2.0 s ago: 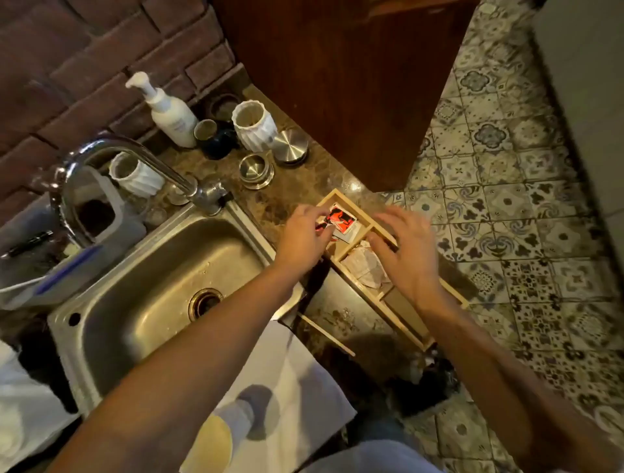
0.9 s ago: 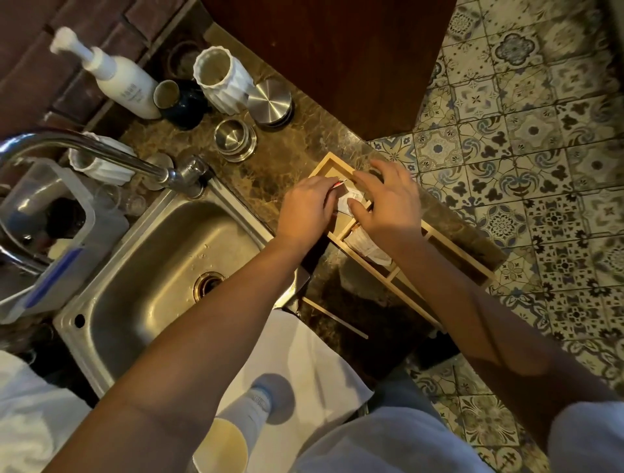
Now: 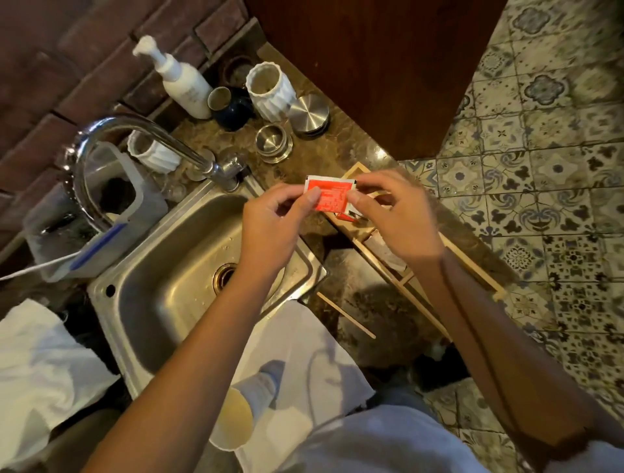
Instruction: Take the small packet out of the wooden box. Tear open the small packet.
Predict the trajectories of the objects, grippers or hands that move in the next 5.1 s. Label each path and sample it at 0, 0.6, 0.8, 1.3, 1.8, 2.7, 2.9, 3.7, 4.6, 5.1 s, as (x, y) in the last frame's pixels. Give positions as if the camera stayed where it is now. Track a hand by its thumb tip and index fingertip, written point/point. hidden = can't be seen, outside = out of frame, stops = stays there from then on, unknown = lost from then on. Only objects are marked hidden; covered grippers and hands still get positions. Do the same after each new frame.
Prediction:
small red and black packet: (330, 195) (261, 250) (207, 300) outside outside outside outside outside outside outside
left hand: (314, 190)/(320, 186) (235, 258)/(238, 251) (171, 314)/(169, 307) outside outside outside outside outside outside outside
right hand: (352, 192)/(350, 181) (288, 241)/(277, 238) (244, 289)/(230, 292) outside outside outside outside outside outside outside

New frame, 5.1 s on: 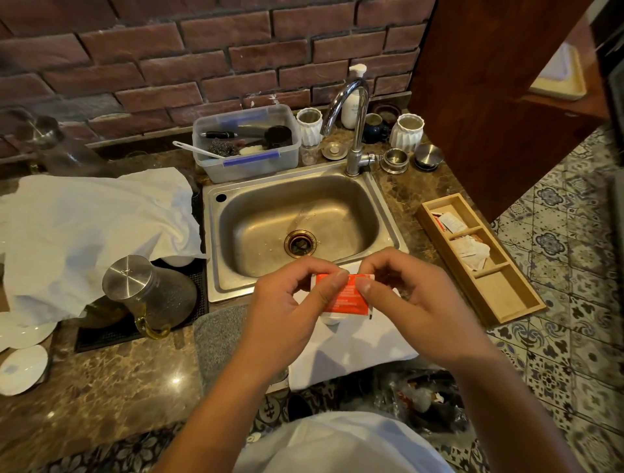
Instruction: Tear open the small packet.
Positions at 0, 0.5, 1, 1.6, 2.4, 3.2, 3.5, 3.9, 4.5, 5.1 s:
small red and black packet: (344, 294) (351, 276) (349, 283) (349, 283) (349, 292) (358, 286) (356, 293) (363, 293) (354, 298) (352, 319)
left hand: (342, 274)/(343, 274) (363, 299)/(359, 270) (338, 262)/(348, 255) (345, 263)/(344, 264) (344, 268)/(342, 276) (350, 272)/(351, 276) (349, 272)/(349, 276) (350, 277)/(356, 282) (350, 278)/(354, 285) (358, 295)/(358, 305)
right hand: (359, 282)/(353, 286) (376, 261)/(368, 288) (366, 269)/(362, 269) (365, 274)/(356, 269) (359, 276)/(354, 276) (372, 275)/(367, 274) (370, 282)/(369, 289) (377, 281)/(376, 278) (372, 300)/(371, 297) (365, 299)/(366, 306)

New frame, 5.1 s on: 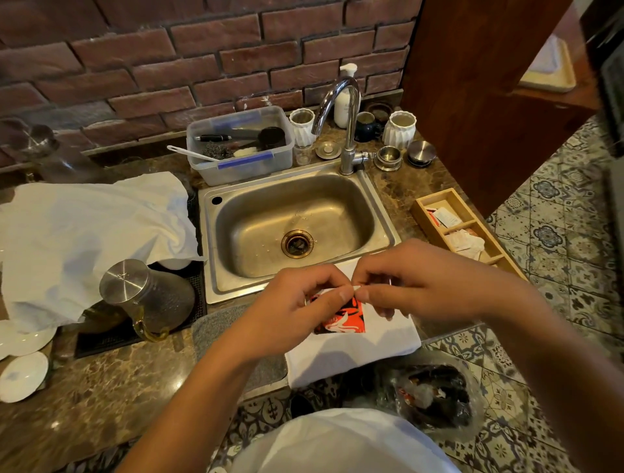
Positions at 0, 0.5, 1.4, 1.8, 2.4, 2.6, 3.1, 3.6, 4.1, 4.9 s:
small red and black packet: (343, 313) (340, 309) (343, 302) (338, 300) (337, 301) (340, 304) (337, 302) (336, 301) (330, 300) (327, 291)
left hand: (349, 289)/(350, 299) (345, 281)/(350, 293) (347, 275)/(355, 290) (341, 276)/(352, 288) (343, 271)/(348, 289) (345, 288)/(350, 298) (343, 296)/(353, 308) (347, 293)/(353, 307) (351, 304)/(350, 319) (340, 285)/(348, 302)
right hand: (356, 293)/(358, 300) (351, 290)/(354, 293) (356, 280)/(357, 284) (351, 280)/(348, 277) (352, 290)/(358, 301) (354, 286)/(359, 301) (350, 286)/(358, 302) (350, 286)/(356, 304) (355, 301)/(366, 308) (353, 282)/(351, 287)

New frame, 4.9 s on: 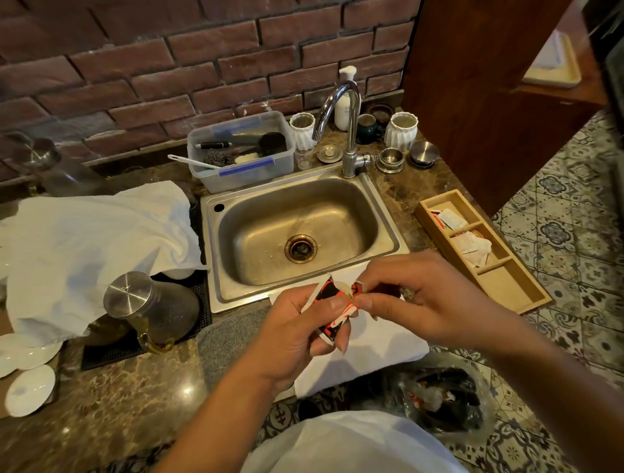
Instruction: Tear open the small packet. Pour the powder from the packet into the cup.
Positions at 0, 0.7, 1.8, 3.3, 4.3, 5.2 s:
small red and black packet: (331, 306) (326, 295) (343, 285) (337, 286) (346, 309) (342, 314)
narrow red and white packet strip: (358, 290) (368, 280) (438, 277) (437, 291) stops
left hand: (345, 300)/(354, 318) (359, 296)/(352, 312) (365, 278)/(363, 296) (334, 275)/(344, 281) (332, 311)/(343, 318) (332, 311)/(335, 332)
right hand: (358, 297)/(356, 301) (361, 290)/(366, 300) (431, 287)/(426, 300) (352, 295)/(347, 299) (355, 308)/(356, 320) (350, 309)/(354, 329)

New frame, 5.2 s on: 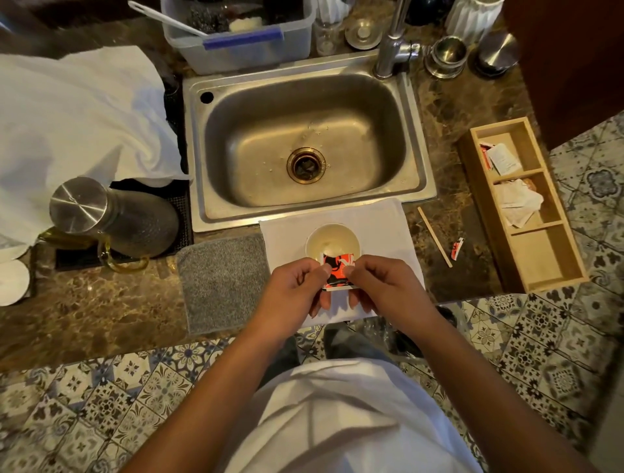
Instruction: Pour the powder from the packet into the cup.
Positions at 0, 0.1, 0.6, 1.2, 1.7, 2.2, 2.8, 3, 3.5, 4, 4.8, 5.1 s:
right hand: (349, 266)/(348, 289) (350, 266)/(348, 288) (348, 262)/(347, 288) (346, 267)/(347, 296) (345, 265)/(351, 298) (342, 266)/(348, 299) (344, 267)/(349, 298) (345, 266)/(348, 296) (347, 266)/(349, 296) (346, 264)/(350, 295) (347, 265)/(357, 303) (345, 269)/(353, 300)

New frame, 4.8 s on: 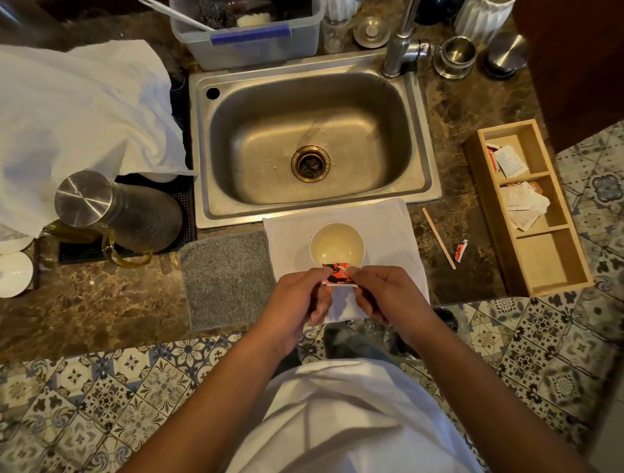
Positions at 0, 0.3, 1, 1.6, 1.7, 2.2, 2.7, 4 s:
small red and black packet: (338, 274) (338, 272) (343, 278) (346, 280) (347, 282) (343, 274) (342, 269) (391, 257)
left hand: (329, 271)/(327, 300) (332, 267)/(338, 294) (332, 275)/(336, 300) (332, 274)/(341, 292) (333, 274)/(340, 295) (332, 265)/(338, 290) (328, 269)/(327, 296) (379, 269)/(382, 284)
right hand: (351, 265)/(360, 303) (350, 268)/(356, 300) (353, 271)/(361, 304) (357, 267)/(352, 295) (356, 268)/(350, 292) (343, 273)/(350, 300) (350, 261)/(351, 295) (403, 267)/(396, 280)

